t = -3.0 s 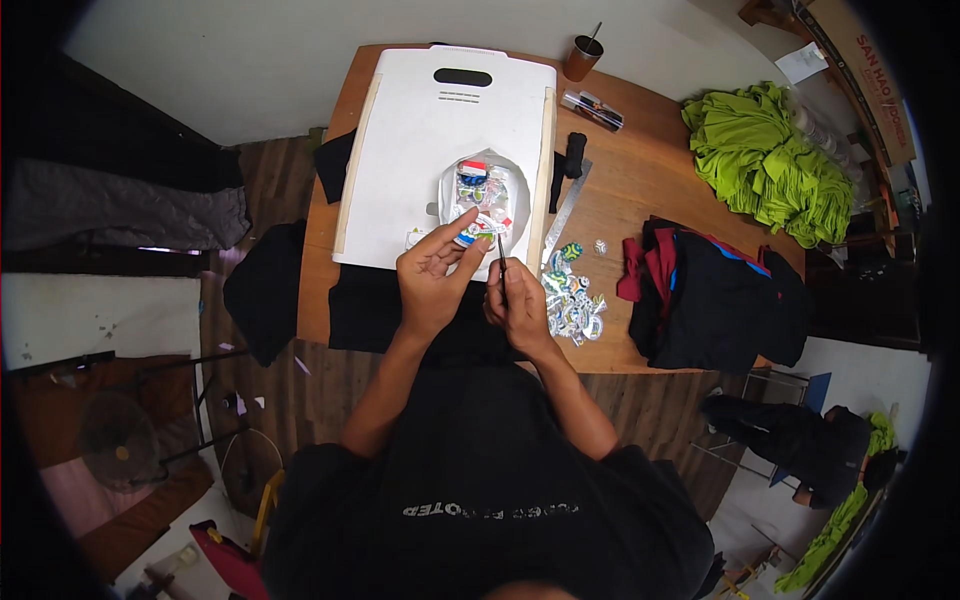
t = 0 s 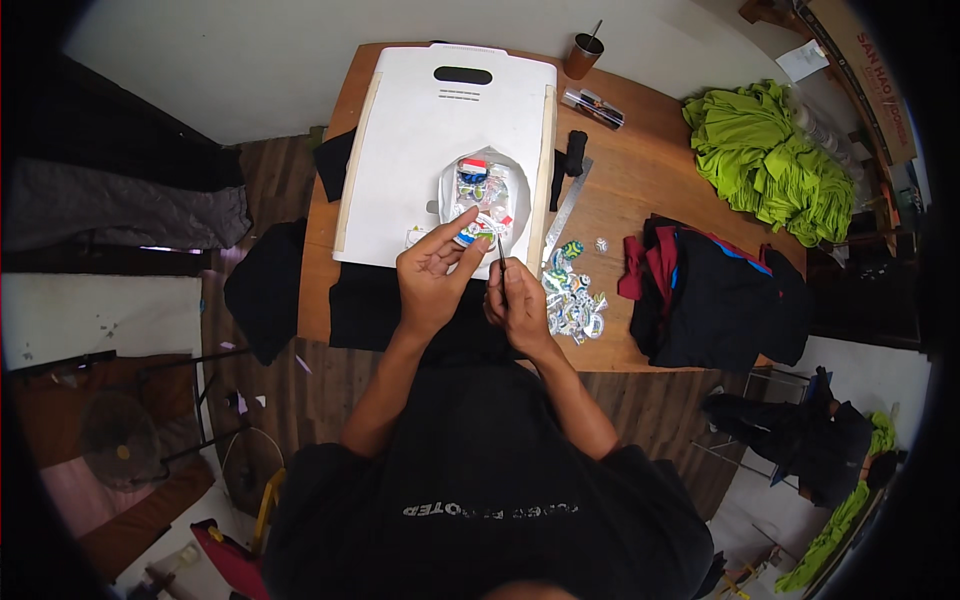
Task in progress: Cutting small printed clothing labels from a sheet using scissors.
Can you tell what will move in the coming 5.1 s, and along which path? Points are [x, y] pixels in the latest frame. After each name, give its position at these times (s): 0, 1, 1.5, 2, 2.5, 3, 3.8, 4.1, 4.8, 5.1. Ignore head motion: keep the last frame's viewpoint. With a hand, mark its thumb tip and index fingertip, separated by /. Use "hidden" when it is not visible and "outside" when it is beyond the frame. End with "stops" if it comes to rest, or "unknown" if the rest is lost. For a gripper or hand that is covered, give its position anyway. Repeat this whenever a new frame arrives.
small black scissors: [501, 264] [500, 264] [500, 265] [500, 267] [501, 267] [506, 271] [517, 259] [519, 256] [500, 262] [500, 261]
left hand: [478, 241]/[471, 205] [476, 242]/[467, 204] [476, 242]/[469, 205] [475, 243]/[468, 206] [475, 242]/[468, 205] [464, 235]/[462, 200] [453, 226]/[455, 190] [465, 234]/[461, 199] [472, 242]/[462, 207] [472, 240]/[461, 206]
right hand: [507, 263]/[485, 279] [507, 263]/[484, 281] [506, 266]/[483, 282] [507, 265]/[484, 282] [506, 266]/[485, 283] [511, 267]/[485, 274] [521, 255]/[488, 257] [526, 250]/[492, 253] [507, 262]/[480, 273] [506, 262]/[480, 276]

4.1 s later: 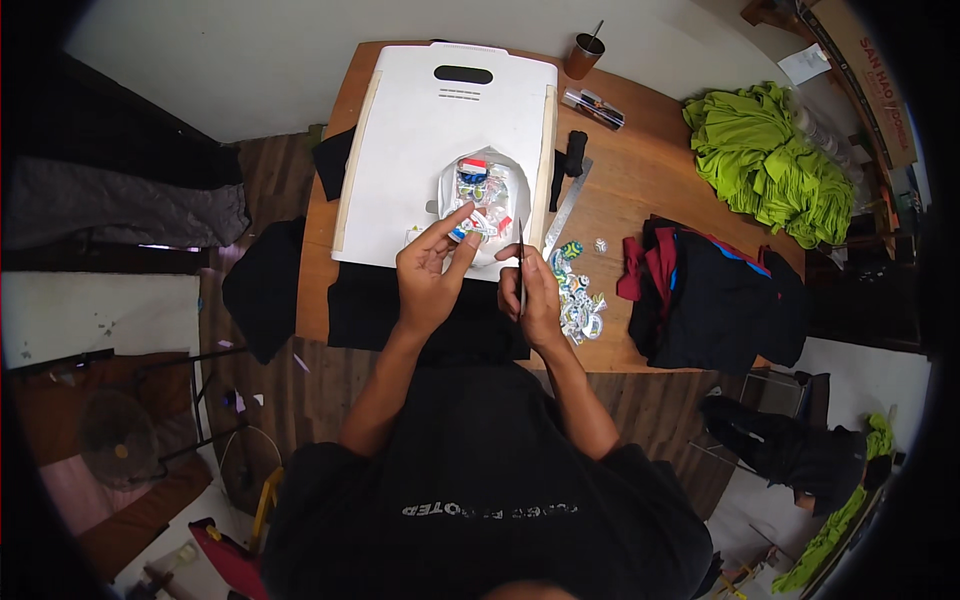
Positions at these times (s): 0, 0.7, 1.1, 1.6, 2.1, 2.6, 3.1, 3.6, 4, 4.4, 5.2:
small black scissors: [521, 255] [502, 261] [502, 260] [504, 260] [504, 260] [499, 262] [498, 262] [496, 265] stops
right hand: [528, 249]/[493, 251] [508, 261]/[481, 272] [508, 261]/[481, 274] [509, 259]/[485, 274] [508, 260]/[486, 274] [505, 263]/[483, 279] [502, 264]/[482, 283] unknown

